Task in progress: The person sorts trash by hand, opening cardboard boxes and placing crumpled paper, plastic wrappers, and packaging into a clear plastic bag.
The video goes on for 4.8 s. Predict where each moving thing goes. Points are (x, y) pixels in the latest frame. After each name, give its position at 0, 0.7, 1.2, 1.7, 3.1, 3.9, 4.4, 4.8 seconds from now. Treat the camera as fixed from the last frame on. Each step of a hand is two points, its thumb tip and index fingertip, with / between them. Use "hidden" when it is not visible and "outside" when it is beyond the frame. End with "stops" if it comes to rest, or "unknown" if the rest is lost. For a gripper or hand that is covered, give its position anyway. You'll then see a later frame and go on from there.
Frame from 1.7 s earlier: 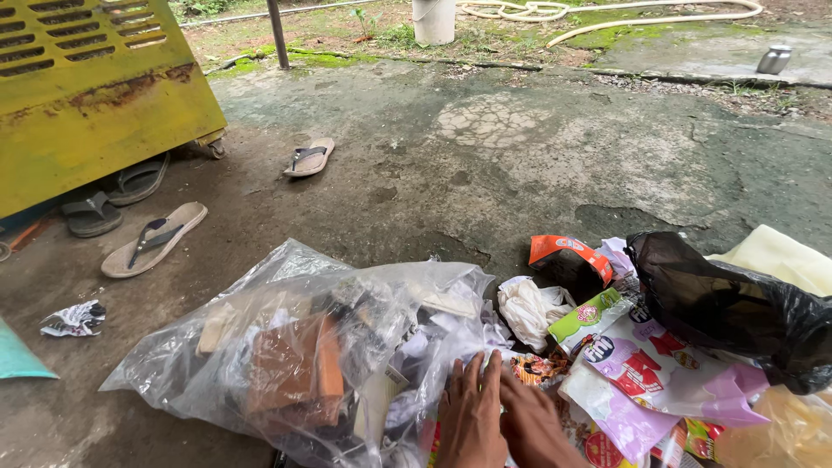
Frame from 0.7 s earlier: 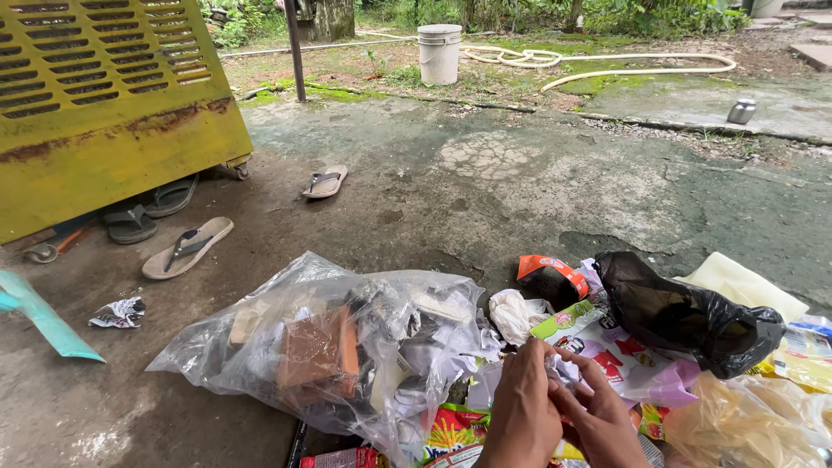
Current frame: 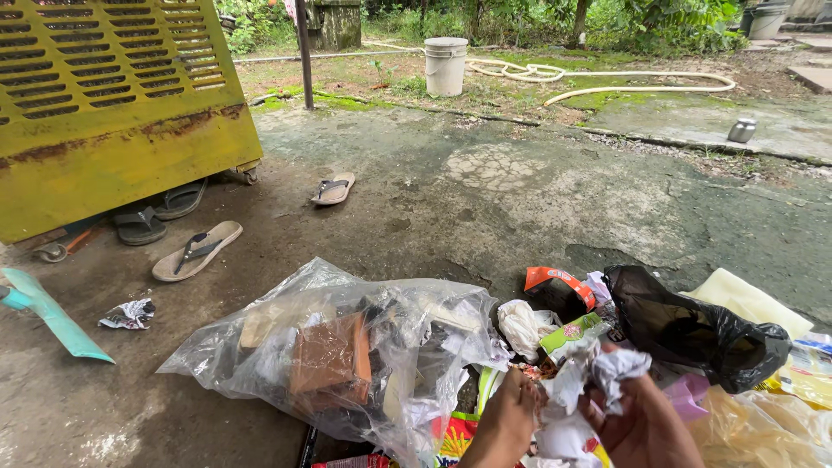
crumpled white paper: (588, 383) (617, 387) (629, 379) (589, 381) (415, 393) (415, 393) hidden hidden
crumpled white paper scrap: hidden hidden hidden hidden (533, 408) (441, 396) (395, 390) (396, 397)
left hand: (532, 382)/(528, 386) (609, 361)/(603, 358) (622, 367)/(611, 351) (569, 362)/(528, 328) (520, 399)/(514, 365) (516, 384)/(496, 362) (504, 366)/(483, 335) (516, 380)/(501, 356)
right hand: (631, 376)/(609, 352) (615, 414)/(618, 380) (681, 393)/(620, 369) (585, 386)/(594, 369) (534, 409)/(528, 386) (502, 405)/(491, 402) (467, 393)/(456, 378) (537, 373)/(527, 337)

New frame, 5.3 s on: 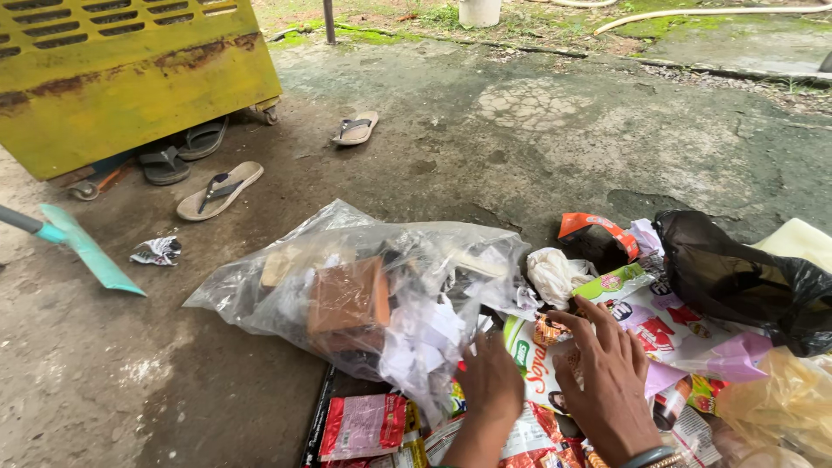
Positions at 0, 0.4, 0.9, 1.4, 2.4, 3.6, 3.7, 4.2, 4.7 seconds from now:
clear plastic bag: (358, 296) (349, 293) (354, 295) (354, 295) (354, 295) (334, 294) (340, 292) (332, 289) (340, 298)
crumpled printed paper: hidden (473, 331) (512, 337) (493, 360) (618, 342) (419, 349) (412, 349) (439, 354) (439, 354)
white and green Soya wrapper: (536, 361) (536, 361) (536, 361) (536, 361) (654, 393) hidden hidden hidden hidden
left hand: (515, 361)/(500, 338) (473, 341)/(451, 310) (548, 362)/(537, 333) (506, 407)/(503, 378) (599, 326)/(586, 279) (495, 314)/(482, 287) (493, 314)/(479, 283) (492, 316)/(489, 283) (530, 325)/(534, 291)
right hand: (559, 362)/(557, 314) (566, 361)/(562, 307) (577, 371)/(574, 313) (579, 376)/(579, 317) (616, 367)/(639, 309) (478, 357)/(471, 339) (470, 351)/(464, 335) (503, 321)/(497, 313) (580, 320)/(573, 305)

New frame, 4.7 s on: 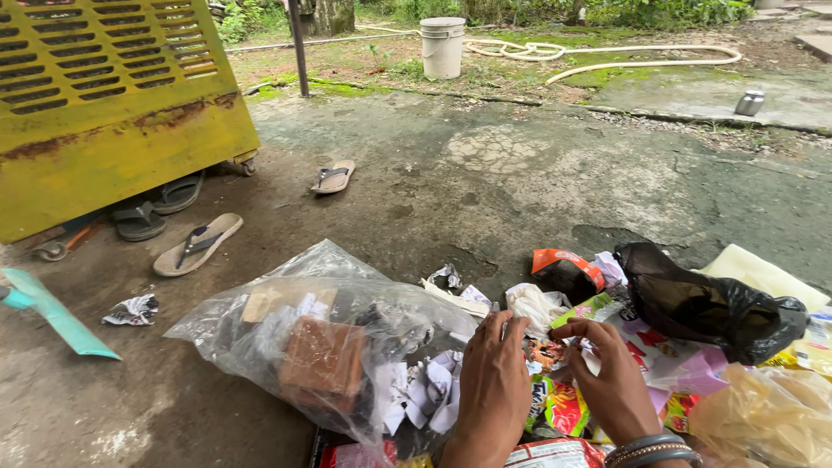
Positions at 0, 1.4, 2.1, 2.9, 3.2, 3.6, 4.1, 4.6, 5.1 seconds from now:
clear plastic bag: (325, 338) (325, 338) (325, 338) (329, 344) (354, 345) (391, 349) (398, 347) (394, 345) (370, 339)
crumpled pale lilac paper: (582, 356) (580, 346) (573, 376) (491, 372) (513, 364) hidden hidden hidden hidden
left hand: (520, 356)/(521, 323) (563, 373)/(546, 305) (546, 385)/(547, 329) (454, 366)/(440, 328) (483, 335)/(471, 284) (522, 353)/(517, 293) (538, 378)/(526, 294) (521, 371)/(517, 301) (465, 348)/(460, 278)
right hand: (566, 347)/(558, 334) (617, 368)/(594, 328) (571, 388)/(568, 362) (501, 380)/(490, 374) (515, 385)/(495, 347) (514, 367)/(508, 332) (536, 416)/(534, 385) (527, 377)/(526, 338) (515, 350)/(494, 303)

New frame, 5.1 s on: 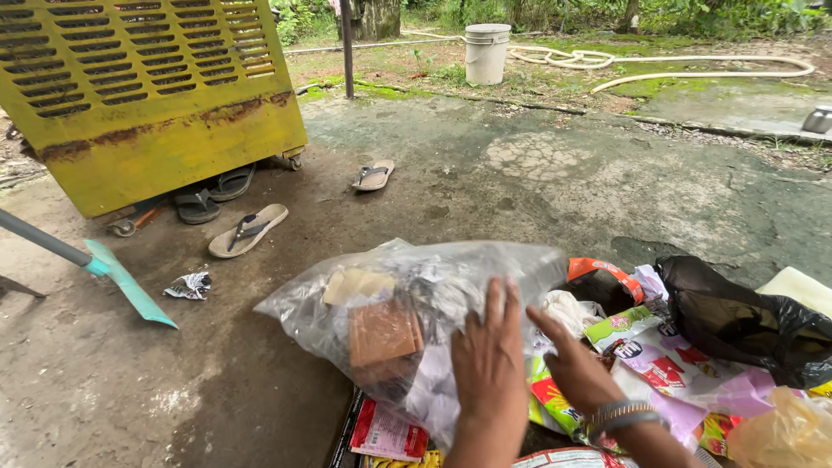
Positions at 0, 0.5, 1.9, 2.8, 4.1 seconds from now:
clear plastic bag: (410, 331) (411, 341) (426, 328) stops
white paper sheet: hidden hidden hidden (583, 363) (596, 376)
left hand: (501, 344)/(501, 278) (563, 351)/(559, 323) (581, 375)/(572, 319) (545, 388)/(547, 328) (578, 384)/(557, 328)
right hand: (548, 355)/(529, 308) (559, 376)/(556, 343) (579, 358)/(577, 328) (562, 407)/(554, 378) (595, 398)/(596, 376)

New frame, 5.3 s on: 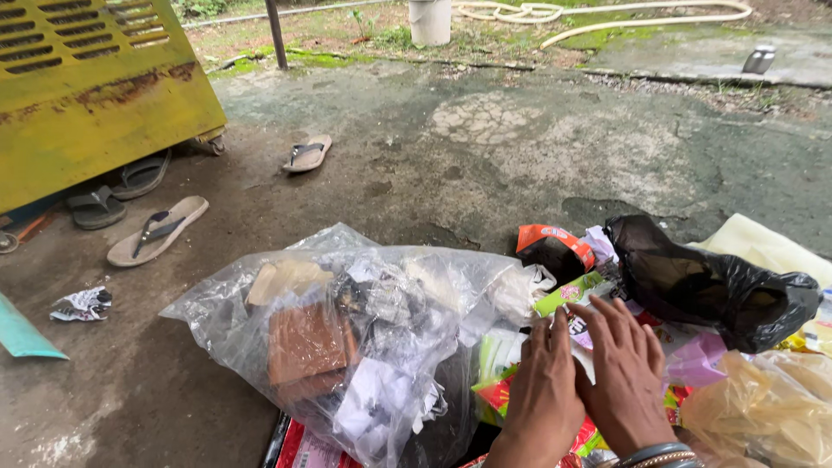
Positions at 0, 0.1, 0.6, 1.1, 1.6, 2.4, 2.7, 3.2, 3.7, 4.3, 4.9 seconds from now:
white paper sheet: (580, 351) (576, 351) (510, 340) (510, 340) (510, 340) hidden hidden hidden hidden hidden hidden
white paper with print: hidden hidden hidden hidden hidden (463, 325) (467, 328) (501, 334) (539, 330) (547, 351) (400, 333)
left hand: (566, 377)/(551, 311) (566, 376)/(551, 305) (517, 365)/(501, 291) (490, 337)/(481, 301) (501, 388)/(509, 357) (482, 357)/(462, 315) (482, 363)/(464, 321) (490, 381)/(476, 326) (537, 340)/(518, 310) (536, 356)/(523, 332) (551, 342)/(538, 304)
right hand: (569, 362)/(575, 306) (569, 366)/(576, 305) (526, 361)/(525, 298) (516, 356)/(516, 308) (536, 366)/(526, 317) (502, 370)/(492, 331) (478, 380)/(468, 354) (520, 379)/(505, 343) (562, 371)/(547, 331) (534, 371)/(543, 350) (516, 358)/(517, 330)

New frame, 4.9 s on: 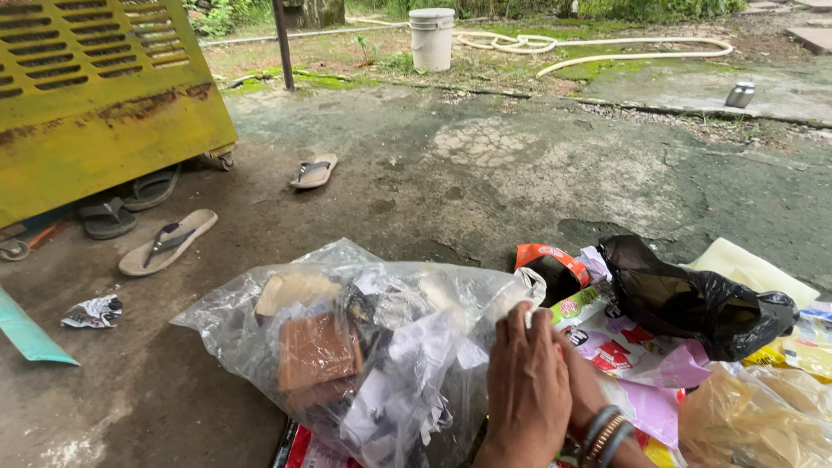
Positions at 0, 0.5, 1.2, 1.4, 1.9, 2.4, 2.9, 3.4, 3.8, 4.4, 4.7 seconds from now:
left hand: (556, 346)/(543, 310) (559, 354)/(550, 295) (479, 355)/(460, 309) (490, 352)/(476, 304) (529, 343)/(526, 295) (512, 357)/(508, 313) (540, 363)/(525, 318) (524, 338)/(515, 293) (572, 343)/(559, 296) (603, 345)/(591, 287) (567, 354)/(571, 292)
right hand: (521, 364)/(522, 338) (563, 354)/(570, 297) (528, 365)/(532, 299) (523, 369)/(521, 306) (503, 362)/(487, 361) (539, 389)/(517, 349) (540, 412)/(546, 383) (533, 380)/(521, 342) (588, 352)/(577, 306) (559, 315)/(562, 273) (524, 300)/(523, 263)

